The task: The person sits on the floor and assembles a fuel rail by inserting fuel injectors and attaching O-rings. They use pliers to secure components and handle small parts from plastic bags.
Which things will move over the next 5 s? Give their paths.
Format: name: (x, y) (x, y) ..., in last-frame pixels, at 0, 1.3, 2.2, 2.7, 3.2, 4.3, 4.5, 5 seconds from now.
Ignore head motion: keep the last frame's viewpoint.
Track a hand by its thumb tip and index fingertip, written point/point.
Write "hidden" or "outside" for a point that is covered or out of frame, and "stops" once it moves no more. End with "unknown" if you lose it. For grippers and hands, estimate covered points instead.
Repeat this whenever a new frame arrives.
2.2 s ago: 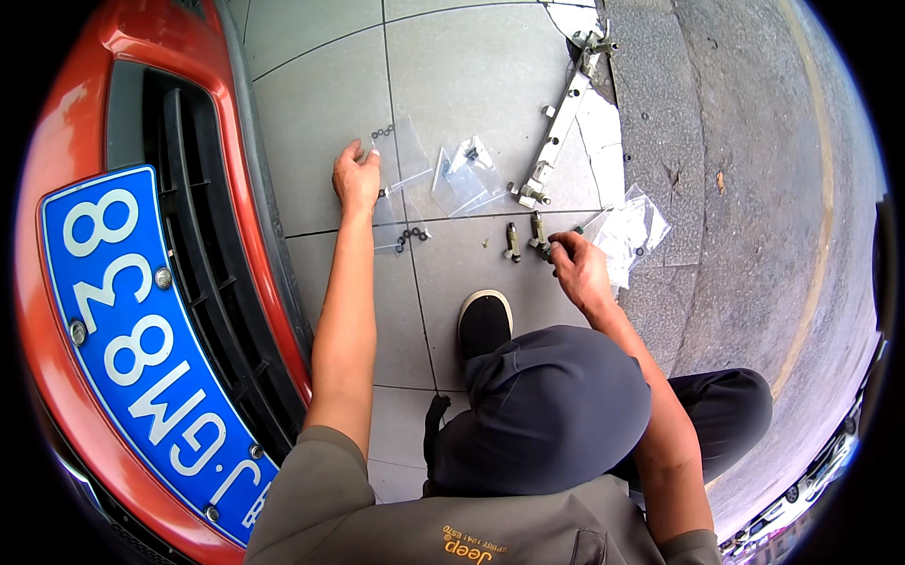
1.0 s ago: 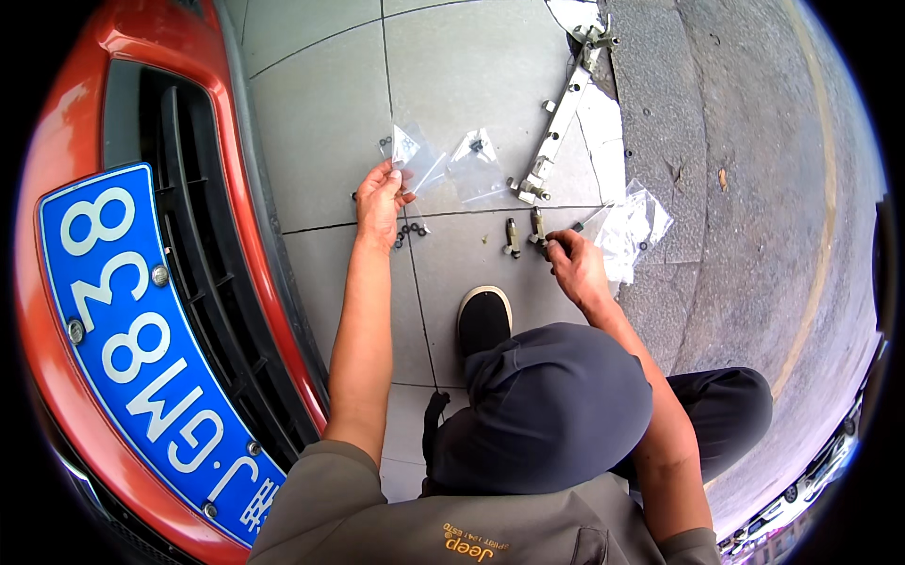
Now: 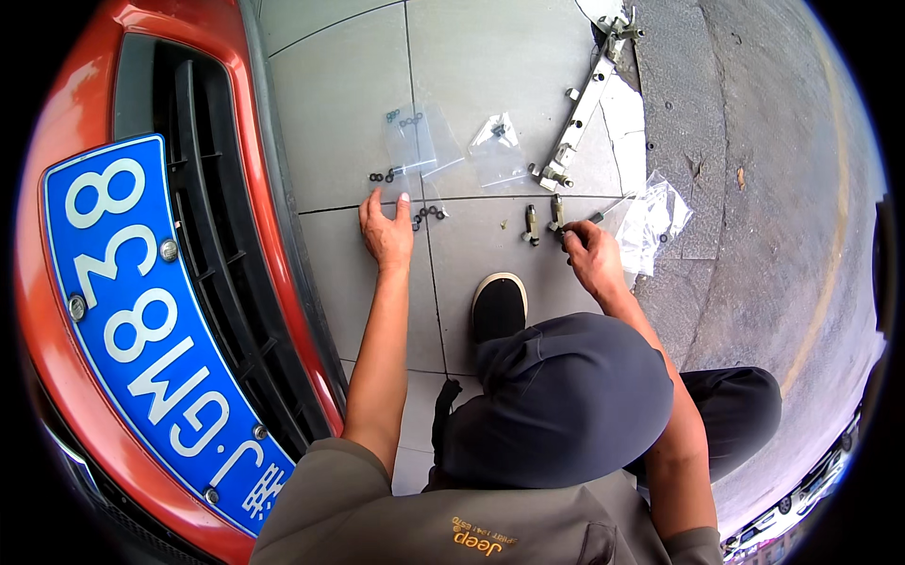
clear bag of black O-rings: (390, 186) (495, 252) (481, 246) (489, 261) (509, 269) (493, 237) (500, 238) (531, 233)
left hand: (400, 197)/(376, 188) (464, 249)/(483, 239) (456, 241)/(460, 242) (471, 258)/(465, 252) (510, 290)/(508, 290) (524, 264)/(516, 268) (530, 266)/(520, 269) (510, 252)/(505, 252)
right hand: (569, 234)/(568, 232) (516, 241)/(511, 237) (515, 256)/(512, 263) (508, 266)/(520, 274) (504, 277)/(520, 284) (525, 258)/(527, 255) (532, 253)/(525, 240) (527, 242)/(538, 245)

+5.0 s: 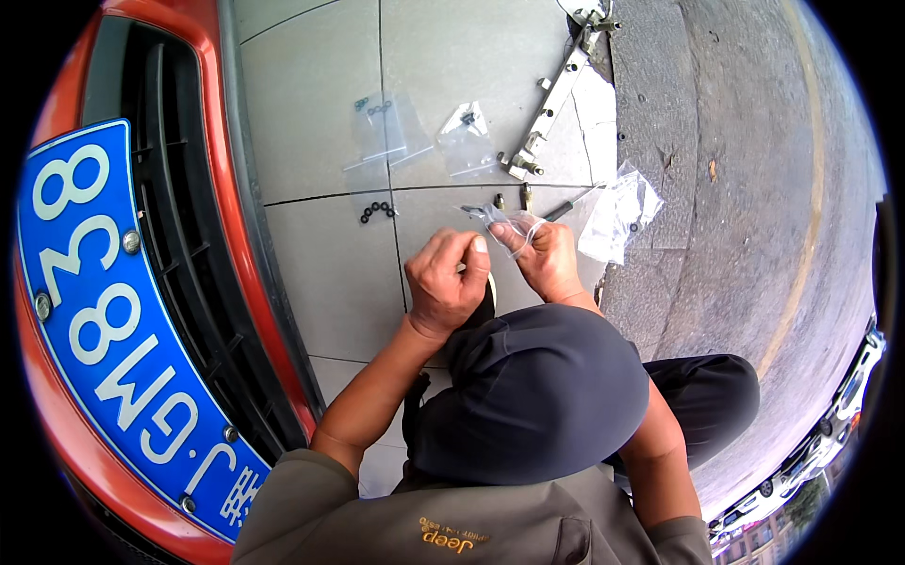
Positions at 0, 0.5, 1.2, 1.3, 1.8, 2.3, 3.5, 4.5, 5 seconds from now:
clear bag of black O-rings: (501, 222) (508, 213) (498, 216) (491, 222) (429, 254) (399, 261) (380, 264) stops
clear bag of thick black seals: (378, 219) (378, 219) (378, 219) (378, 219) (378, 219) (378, 219) (455, 253) (472, 248) (470, 245)
left hand: (480, 240)/(475, 240) (467, 203)/(476, 191) (467, 210)/(480, 209) (466, 215)/(475, 214) (401, 252)/(400, 254) (410, 267)/(401, 258) (459, 265)/(447, 252) (469, 255)/(480, 263) (465, 258)/(454, 267)
right hand: (497, 231)/(508, 234) (507, 206)/(494, 205) (499, 214)/(496, 218) (491, 221)/(488, 225) (470, 264)/(469, 252) (483, 254)/(483, 247) (476, 244)/(488, 239) (479, 270)/(486, 268) (486, 254)/(496, 250)

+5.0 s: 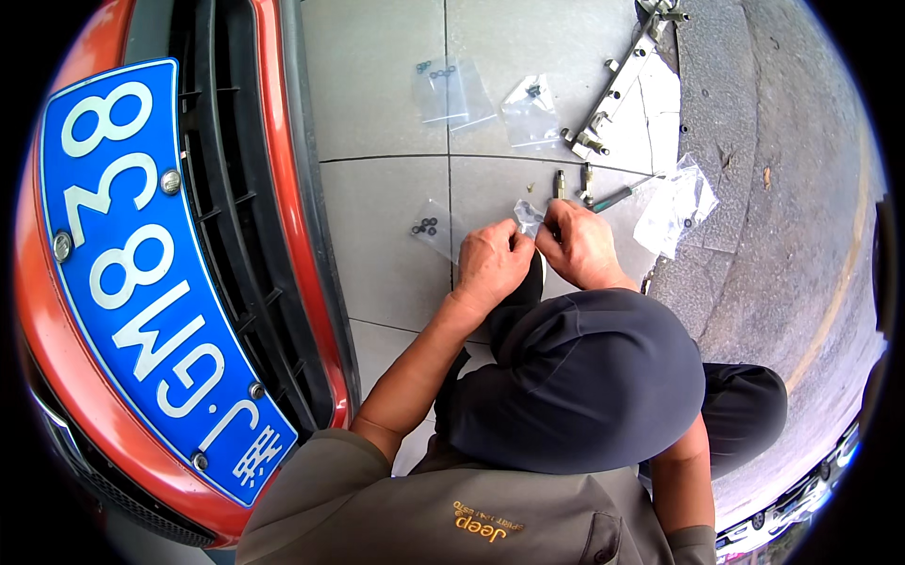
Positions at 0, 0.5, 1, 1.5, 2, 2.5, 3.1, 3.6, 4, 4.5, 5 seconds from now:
clear bag of thick black seals: (527, 219) (510, 214) (527, 214) (548, 201) (547, 199) (543, 199) (485, 178) stops
left hand: (521, 232)/(509, 241) (528, 225)/(520, 240) (549, 239)/(538, 245) (502, 195)/(522, 195) (519, 199)/(530, 191) (511, 193)/(523, 191) (571, 162)/(572, 141) (587, 159)/(591, 137) (592, 155)/(600, 139) stops
right hand: (543, 230)/(553, 228) (547, 233)/(536, 223) (544, 238)/(558, 238) (553, 210)/(541, 204) (558, 210)/(546, 201) (557, 203)/(554, 201) (610, 156)/(604, 152) (610, 152)/(607, 149) (612, 158)/(614, 151) stops

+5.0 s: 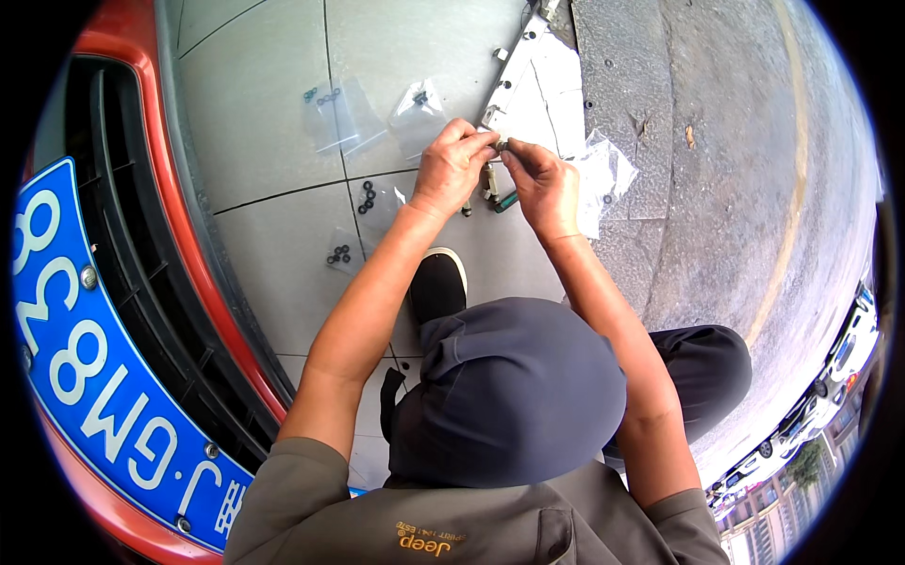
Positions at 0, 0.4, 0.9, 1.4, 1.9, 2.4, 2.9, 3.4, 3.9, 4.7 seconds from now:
small black rubber seal: (503, 145) (490, 159) (495, 152) (485, 151) (502, 153) (510, 158) (514, 158) (560, 161) (536, 161) (534, 166)
left hand: (491, 151)/(495, 138) (481, 154)/(485, 135) (484, 149)/(483, 134) (474, 157)/(484, 136) (483, 153)/(500, 142) (491, 158)/(506, 148) (498, 158)/(509, 148) (505, 150)/(506, 125) (529, 172)/(536, 146) (519, 173)/(524, 162)
right hand: (507, 156)/(513, 146) (496, 168)/(503, 143) (498, 161)/(496, 147) (486, 160)/(495, 150) (506, 162)/(514, 158) (510, 164)/(524, 163) (514, 160)/(531, 166) (569, 160)/(553, 147) (551, 166)/(538, 155) (552, 171)/(539, 158)

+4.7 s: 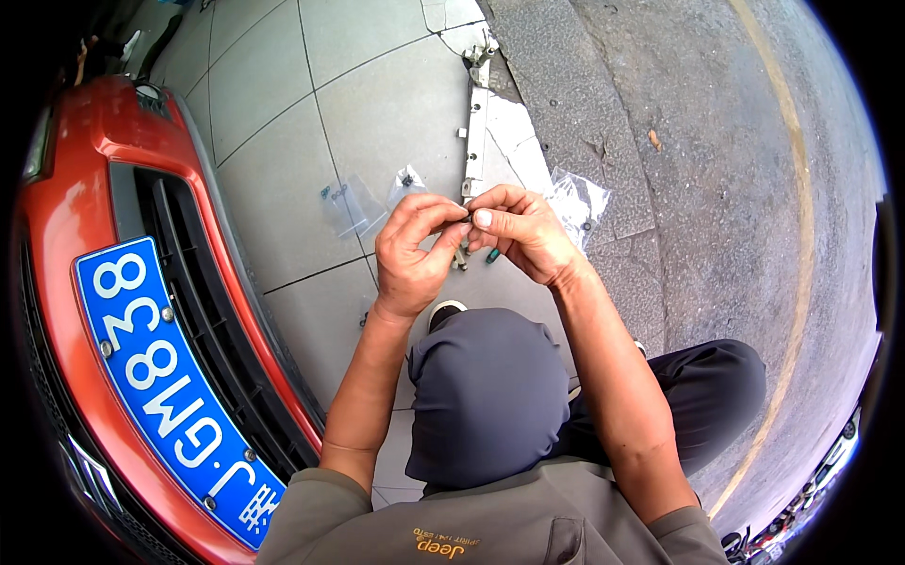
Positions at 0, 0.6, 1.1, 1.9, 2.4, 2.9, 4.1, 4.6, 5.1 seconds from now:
clear bag of thick black seals: (383, 267) (383, 267) (383, 267) (383, 267) (383, 267) (401, 273) (345, 282) stops
clear bag of small dark parts: (406, 184) (406, 184) (406, 184) (406, 184) (406, 184) (406, 184) (410, 200) (404, 182) (399, 205)
small black rubber seal: (470, 215) (462, 215) (457, 217) (460, 219) (465, 222) (505, 233) (589, 132) hidden hidden
left hand: (461, 223)/(459, 214) (455, 226)/(455, 209) (450, 226)/(452, 211) (460, 233)/(451, 223) (466, 234)/(461, 212) (385, 279)/(378, 268) (399, 186)/(398, 169) (436, 204)/(426, 185) (460, 258)/(436, 256)
right hand: (483, 214)/(474, 207) (479, 213)/(469, 202) (472, 217)/(463, 206) (472, 215)/(457, 215) (475, 219)/(459, 219) (505, 222)/(503, 225) (596, 117)/(591, 117) (572, 150)/(577, 151) (555, 160)/(559, 158)

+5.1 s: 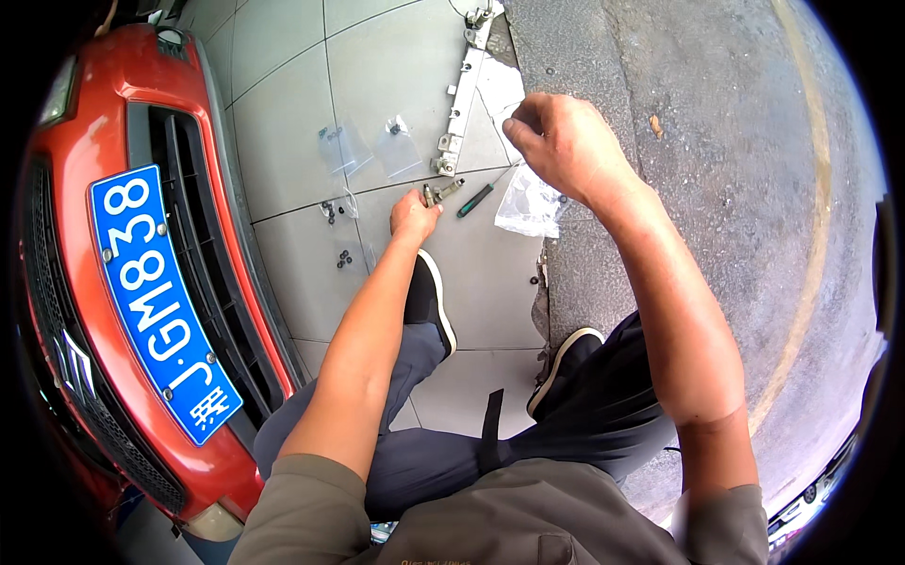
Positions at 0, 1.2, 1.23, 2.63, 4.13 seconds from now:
clear bag of small dark parts: (397, 145) (397, 145) (397, 145) hidden (392, 168)
metal fuel injector: (428, 196) (346, 219) (343, 224) (159, 282) (352, 235)
small black rubber seal: hidden (391, 178) (388, 183) (197, 189) hidden
left hand: (441, 210)/(419, 204) (396, 225)/(383, 199) (398, 220)/(384, 204) (159, 195)/(212, 212) (362, 233)/(364, 233)
right hand: (513, 123)/(525, 123) (388, 163)/(428, 204) (389, 160)/(427, 204) (179, 173)/(180, 152) (395, 172)/(395, 154)

